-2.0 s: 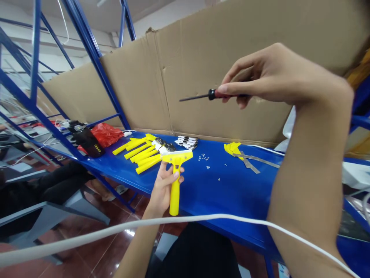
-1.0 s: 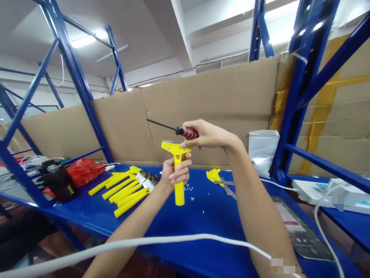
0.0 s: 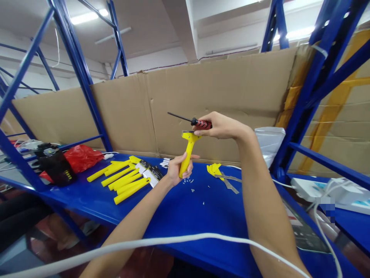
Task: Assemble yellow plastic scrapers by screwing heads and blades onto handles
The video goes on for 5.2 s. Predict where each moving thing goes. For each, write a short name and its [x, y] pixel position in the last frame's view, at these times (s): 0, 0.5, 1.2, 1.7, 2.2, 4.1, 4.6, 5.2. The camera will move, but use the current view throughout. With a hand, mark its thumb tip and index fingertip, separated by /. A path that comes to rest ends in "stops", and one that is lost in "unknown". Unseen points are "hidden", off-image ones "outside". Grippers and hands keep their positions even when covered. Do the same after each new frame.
red and black screwdriver: [193, 121] [200, 110] [195, 107] [193, 109] [194, 110] [185, 116] [188, 118] [184, 124]
assembled yellow scraper: [187, 153] [193, 137] [186, 133] [185, 134] [185, 134] [182, 143] [188, 143] [184, 156]
left hand: [189, 152]/[198, 159] [184, 157]/[176, 153] [182, 163]/[169, 155] [188, 166]/[175, 162] [181, 169]/[170, 159] [200, 161]/[172, 134] [192, 152]/[185, 141] [189, 148]/[193, 161]
right hand: [194, 135]/[198, 134] [198, 125]/[208, 125] [194, 120]/[203, 122] [194, 121]/[201, 123] [195, 122]/[200, 123] [187, 129]/[191, 129] [190, 131]/[195, 130] [187, 137]/[192, 135]

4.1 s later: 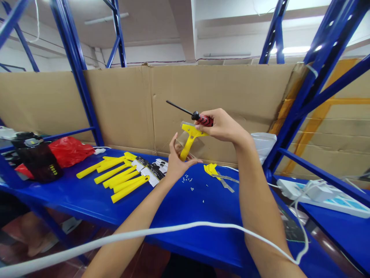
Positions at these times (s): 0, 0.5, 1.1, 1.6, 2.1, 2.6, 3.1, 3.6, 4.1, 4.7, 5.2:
red and black screwdriver: [194, 116] [196, 118] [193, 124] [191, 124] [193, 131] [196, 125] [202, 114] [192, 128] [188, 133] [181, 146] [197, 129]
assembled yellow scraper: [188, 142] [193, 142] [191, 155] [190, 153] [193, 153] [194, 150] [185, 159] [182, 165] [181, 173] [174, 181] [139, 190]
black and white packaging card: [190, 145] [194, 148] [191, 146] [191, 145] [198, 146] [201, 143] [187, 141] [189, 145] [192, 148] [204, 172] [167, 182]
left hand: [202, 161]/[177, 133] [197, 151]/[187, 141] [195, 148]/[196, 160] [195, 148]/[193, 163] [196, 150]/[193, 162] [195, 155]/[189, 142] [185, 143]/[185, 151] [184, 145]/[181, 157] [191, 152]/[183, 163] [180, 176]/[173, 181] [156, 183]/[145, 193]
right hand: [195, 129]/[198, 129] [197, 132]/[201, 130] [195, 136]/[199, 136] [191, 138]/[192, 136] [199, 143]/[203, 139] [198, 138]/[202, 134] [197, 128]/[203, 126] [194, 142]/[194, 137] [191, 148]/[195, 143] [188, 163]/[193, 152] [198, 150]/[207, 141]

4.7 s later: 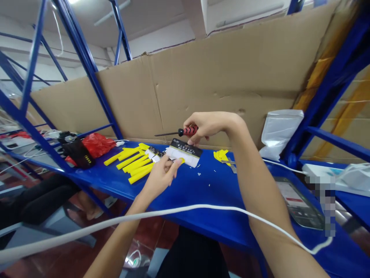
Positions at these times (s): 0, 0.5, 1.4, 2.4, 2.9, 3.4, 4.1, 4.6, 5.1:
red and black screwdriver: [180, 132] [193, 113] [213, 82] [229, 72] [224, 82] [198, 102] [246, 190] [239, 187] [239, 187]
assembled yellow scraper: [173, 164] [149, 174] [148, 180] stops
black and white packaging card: [184, 152] [165, 164] [162, 162] stops
yellow scraper handle: hidden hidden [127, 152] [154, 126] [189, 146] [191, 156] [187, 154] [190, 153] [194, 164]
metal scraper blade: hidden hidden hidden hidden hidden hidden hidden [231, 163] [240, 136]
left hand: [181, 161]/[177, 166] [165, 169]/[156, 177] [140, 152]/[135, 153] [159, 125]/[157, 123] [192, 134]/[191, 136] [196, 145]/[192, 145] [191, 143]/[188, 145] [193, 143]/[193, 143] [204, 153]/[204, 153]
right hand: [188, 148]/[192, 137] [193, 134]/[204, 125] [213, 102]/[216, 100] [217, 97]/[224, 95] [206, 103]/[219, 100] [193, 104]/[200, 106] [236, 183]/[236, 173] [232, 163]/[232, 164] [237, 140]/[242, 145]

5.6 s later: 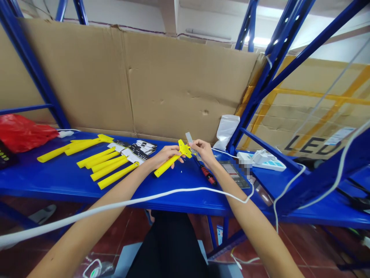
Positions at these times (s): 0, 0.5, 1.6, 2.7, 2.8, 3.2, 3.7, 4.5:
yellow scraper handle: [170, 162] [168, 162] [165, 155] [164, 162] [164, 163] [165, 163] [166, 163] [168, 161]
metal scraper blade: [190, 141] [182, 148] [173, 134] [174, 144] [174, 144] [175, 145] [181, 146] [182, 143]
left hand: [182, 154]/[184, 152] [184, 147]/[182, 151] [173, 133]/[170, 141] [179, 145]/[177, 150] [179, 145]/[177, 150] [178, 145]/[180, 153] [184, 150]/[181, 151] [184, 149]/[181, 148]
right hand: [188, 143]/[193, 148] [180, 152]/[187, 149] [191, 150]/[190, 151] [178, 141]/[181, 145] [178, 143]/[180, 146] [177, 144]/[179, 147] [178, 144]/[180, 145] [180, 142]/[180, 141]

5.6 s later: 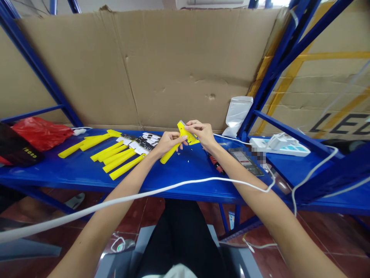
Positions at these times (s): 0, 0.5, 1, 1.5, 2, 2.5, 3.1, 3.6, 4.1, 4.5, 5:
yellow scraper handle: [173, 149] [170, 136] [166, 135] [168, 138] [170, 141] [170, 142] [171, 146] [170, 148] [169, 145] stops
metal scraper blade: [188, 129] [175, 117] [168, 113] [172, 116] [177, 120] [177, 121] [178, 126] [180, 131] [176, 125] [173, 120] [174, 119]
yellow scraper head plate: [187, 134] [174, 122] [167, 118] [171, 121] [176, 125] [176, 126] [177, 130] [179, 134] [176, 128] [173, 124] [174, 123]
small silver screw: hidden hidden hidden hidden hidden [182, 151] [192, 122] [183, 134] [181, 129] [178, 124] [179, 123]
left hand: [190, 137]/[186, 143] [180, 125]/[177, 132] [172, 120]/[172, 127] [176, 123]/[173, 130] [179, 126]/[177, 133] [180, 128]/[177, 134] [181, 132]/[179, 136] [183, 135]/[180, 138] [180, 130]/[177, 134] [176, 125]/[173, 131] [177, 124]/[173, 132]
right hand: [185, 128]/[186, 130] [192, 120]/[191, 124] [187, 129]/[190, 131] [180, 155]/[180, 153] [182, 156]/[182, 158] [183, 153]/[183, 156] [193, 123]/[192, 124] [184, 136]/[183, 138] [189, 132]/[187, 128] [179, 154]/[179, 150] [179, 155]/[180, 155]

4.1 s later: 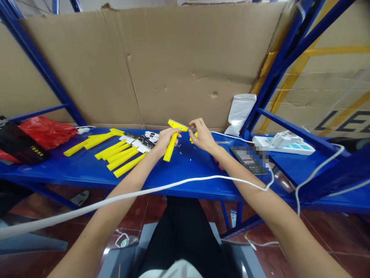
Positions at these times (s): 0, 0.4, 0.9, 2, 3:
yellow scraper handle: [172, 143] [171, 140] [171, 140] [173, 146] [175, 153]
yellow scraper head plate: [178, 127] [175, 122] [176, 121] [183, 129] [190, 139]
small silver screw: hidden hidden [181, 151] [196, 121] [187, 134]
left hand: [182, 128]/[179, 132] [179, 123]/[176, 130] [180, 123]/[175, 130] [187, 132]/[184, 135] [192, 142]/[190, 146]
right hand: [191, 130]/[189, 126] [181, 152]/[181, 148] [181, 153]/[182, 153] [195, 120]/[195, 123] [186, 134]/[187, 133]

